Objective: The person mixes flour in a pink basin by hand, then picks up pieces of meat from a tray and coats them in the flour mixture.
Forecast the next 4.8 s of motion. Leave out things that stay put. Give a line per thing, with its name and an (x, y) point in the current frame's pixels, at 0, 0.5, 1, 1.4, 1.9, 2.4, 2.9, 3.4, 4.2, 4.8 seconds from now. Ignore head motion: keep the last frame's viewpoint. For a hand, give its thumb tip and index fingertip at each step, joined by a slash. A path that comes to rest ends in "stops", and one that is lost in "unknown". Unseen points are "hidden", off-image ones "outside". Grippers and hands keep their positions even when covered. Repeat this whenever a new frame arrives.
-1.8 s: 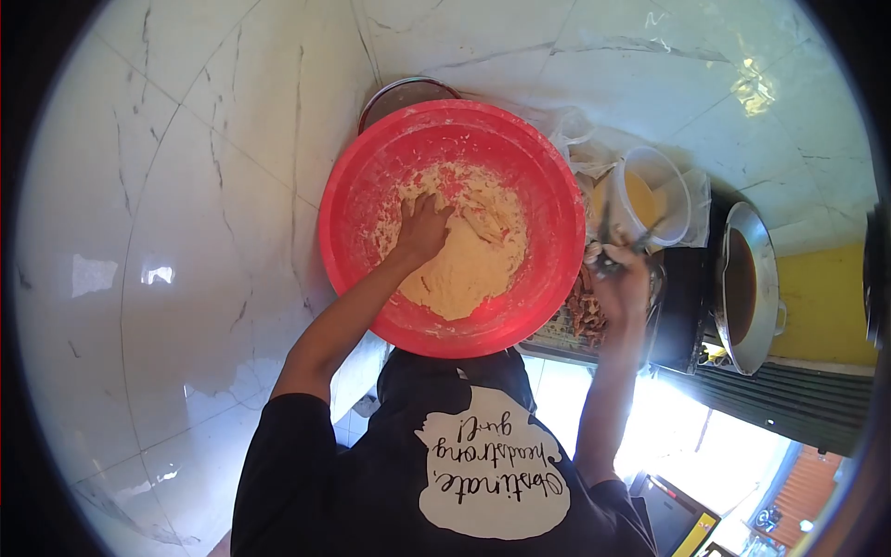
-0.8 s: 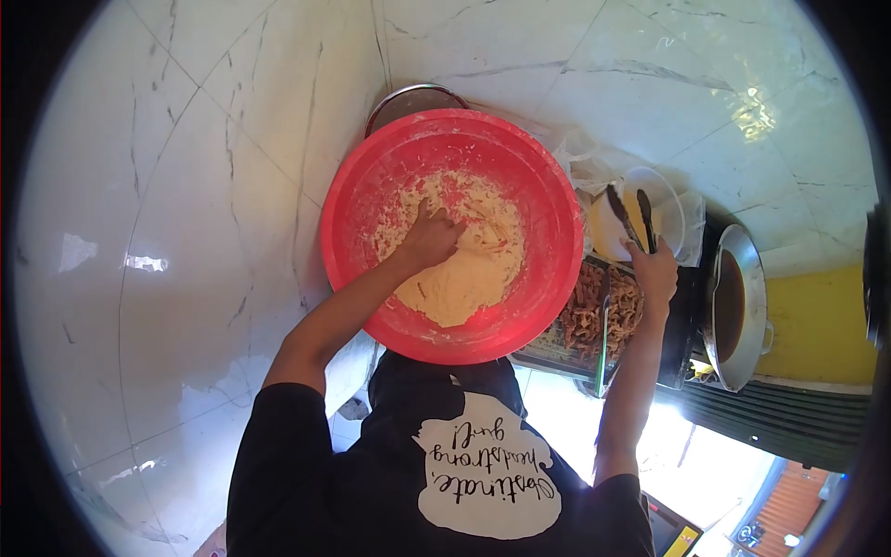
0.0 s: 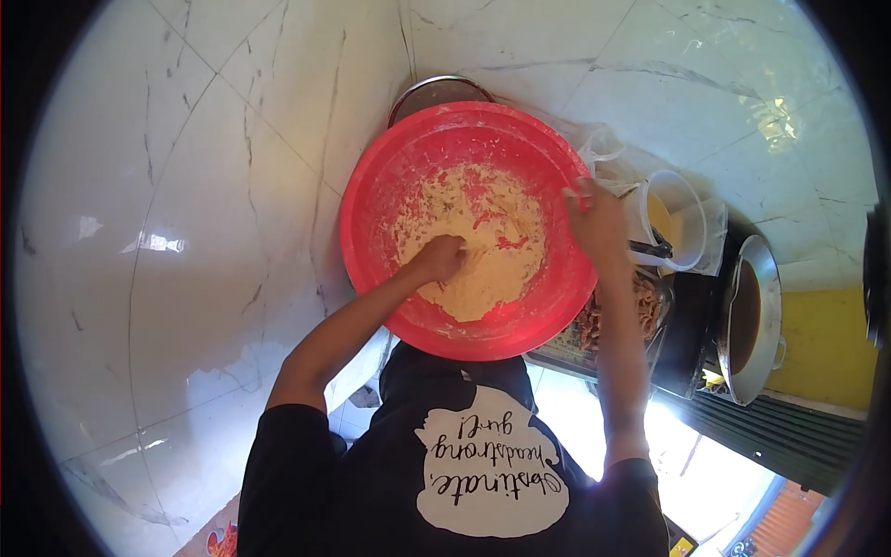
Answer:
flour-coated piece of meat: (471, 255) (460, 261) (470, 283) (472, 274) (469, 271) (464, 283) (467, 288) (469, 294) (470, 293) (468, 307)
left hand: (463, 254)/(462, 248) (444, 246)/(444, 244) (468, 269)/(462, 285) (456, 247)/(448, 264) (452, 234)/(445, 259) (461, 246)/(448, 265) (464, 287)/(463, 286) (455, 303)/(460, 282) (457, 311)/(459, 287) (455, 324)/(461, 304)
right hand: (572, 196)/(584, 182) (479, 256)/(467, 245) (478, 283)/(483, 290) (485, 266)/(493, 275) (492, 265)/(494, 268) (476, 314)/(473, 301) (484, 313)/(479, 300) (483, 307)/(482, 284) (483, 306)/(481, 290) (482, 317)/(477, 302)

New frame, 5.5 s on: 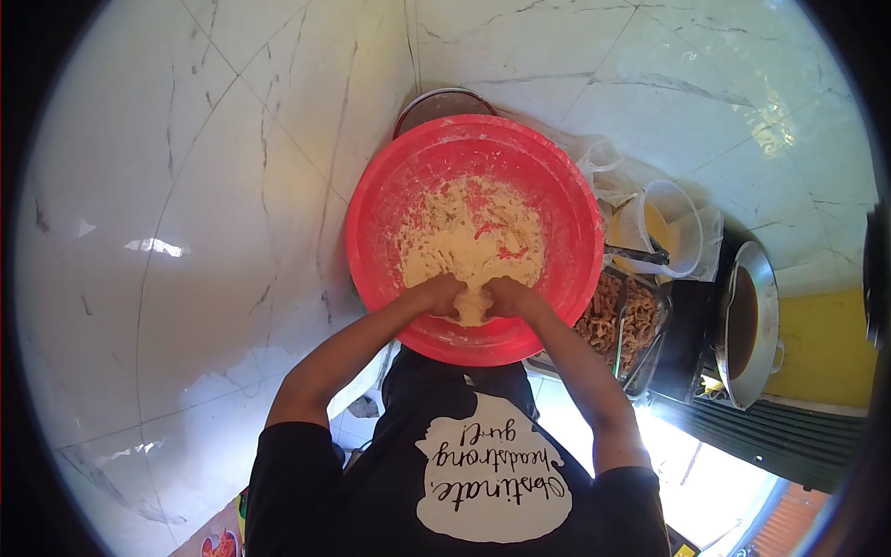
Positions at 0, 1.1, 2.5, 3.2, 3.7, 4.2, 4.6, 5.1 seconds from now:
left hand: (457, 316)/(462, 296) (460, 325)/(461, 313) (455, 318)/(460, 302) (459, 328)/(464, 313) (454, 297)/(463, 284) (456, 328)/(464, 311) (458, 331)/(463, 311) (467, 324)/(467, 313)
right hand: (486, 315)/(486, 296) (480, 322)/(477, 307) (484, 318)/(480, 305) (486, 326)/(480, 311) (489, 310)/(486, 294) (487, 322)/(479, 308) stops

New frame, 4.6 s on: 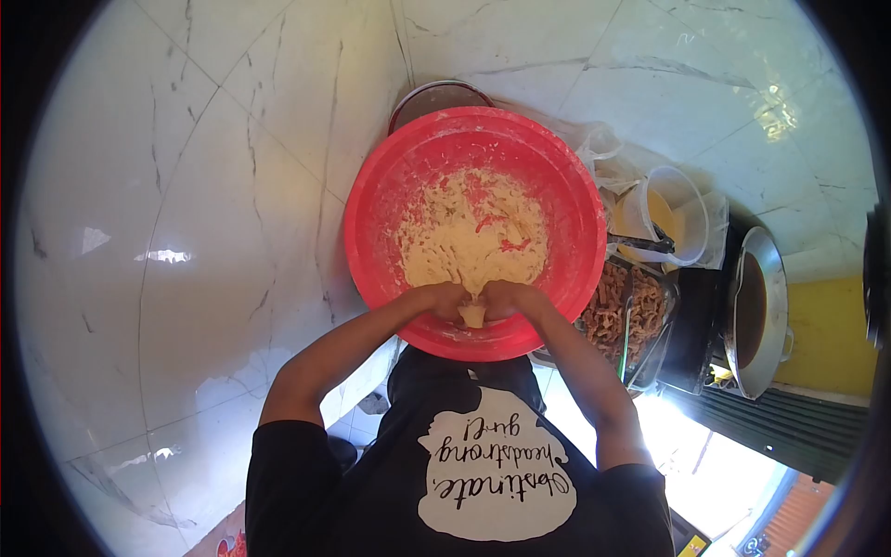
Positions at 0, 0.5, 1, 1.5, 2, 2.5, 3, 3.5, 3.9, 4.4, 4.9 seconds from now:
flour-coated piece of meat: (473, 313) (477, 310) (479, 293) (477, 303) (478, 310) (481, 312) (480, 293) (481, 292) (478, 311) (479, 302) (477, 315)
left hand: (461, 326)/(466, 306) (469, 319)/(471, 308) (465, 302)/(466, 282) (463, 317)/(471, 300) (465, 323)/(470, 304) (469, 319)/(470, 307) (467, 303)/(467, 294) (465, 301)/(461, 294) (462, 324)/(468, 307) (467, 311)/(472, 300) (465, 322)/(464, 310)
right hand: (491, 317)/(484, 306) (493, 316)/(485, 308) (494, 294)/(489, 283) (497, 306)/(489, 300) (496, 306)/(486, 300) (492, 318)/(491, 310) (487, 299)/(492, 291) (500, 290)/(492, 285) (498, 310)/(487, 299) (492, 308)/(486, 300) (488, 320)/(482, 305)

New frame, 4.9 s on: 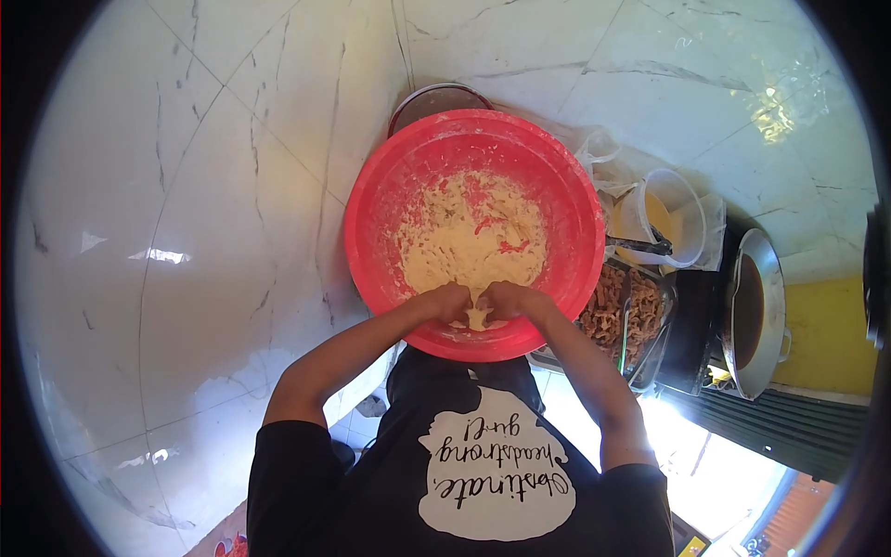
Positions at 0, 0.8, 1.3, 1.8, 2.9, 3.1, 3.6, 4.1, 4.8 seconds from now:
flour-coated piece of meat: (476, 316) (474, 286) (476, 289) (475, 307) (478, 310) (477, 305) (477, 289) (470, 304) (479, 313)
left hand: (464, 324)/(463, 311) (465, 283)/(464, 289) (448, 300)/(442, 289) (461, 314)/(465, 296) (469, 315)/(472, 305) (468, 308)/(470, 300) (463, 295)/(463, 295) (462, 305)/(470, 281) (469, 324)/(472, 313)
right hand: (487, 322)/(481, 307) (489, 296)/(489, 284) (506, 284)/(500, 273) (490, 317)/(488, 304) (486, 323)/(488, 303) (491, 319)/(488, 300) (495, 303)/(500, 292) (484, 304)/(476, 281) (484, 322)/(493, 307)

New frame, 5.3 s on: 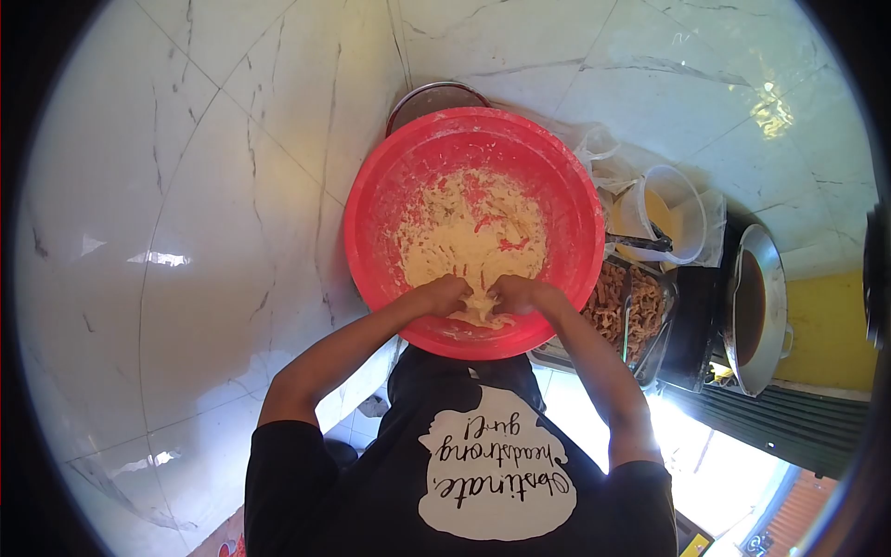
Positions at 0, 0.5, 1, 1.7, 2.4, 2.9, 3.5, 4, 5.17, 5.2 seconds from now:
left hand: (467, 308)/(466, 297) (465, 321)/(473, 298) (466, 316)/(463, 308) (463, 302)/(465, 288) (467, 328)/(466, 308) (466, 317)/(466, 311) (458, 294)/(453, 281) (473, 330)/(475, 308) (462, 320)/(465, 308) (466, 323)/(470, 311)
right hand: (490, 312)/(491, 299) (495, 313)/(488, 305) (483, 314)/(485, 305) (500, 295)/(491, 282) (494, 318)/(482, 305) (488, 315)/(485, 303) (507, 287)/(497, 272) (493, 318)/(486, 298) (502, 307)/(500, 294) (500, 313)/(498, 299)

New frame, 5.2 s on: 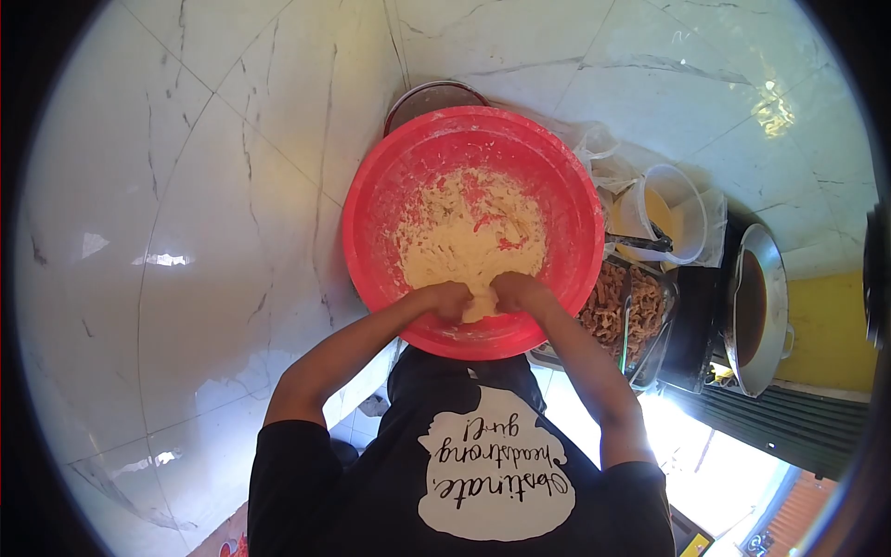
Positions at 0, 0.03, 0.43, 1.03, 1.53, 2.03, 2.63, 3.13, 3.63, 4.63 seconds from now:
flour-coated piece of meat: (480, 304) (480, 307) (479, 310) (483, 286) (479, 280) (480, 314) (476, 298) (477, 305) (477, 315) (477, 283)
left hand: (461, 321)/(464, 308) (465, 323)/(469, 311) (470, 324)/(471, 307) (467, 295)/(467, 295) (462, 288)/(460, 270) (466, 320)/(467, 308) (459, 303)/(458, 300) (469, 327)/(463, 307) (469, 326)/(468, 312) (459, 282)/(451, 285)
right hand: (501, 308)/(499, 294) (499, 314)/(498, 299) (486, 319)/(491, 305) (498, 300)/(498, 283) (506, 277)/(500, 266) (491, 321)/(488, 309) (492, 309)/(487, 295) (498, 309)/(486, 294) (488, 326)/(483, 308) (495, 294)/(488, 282)

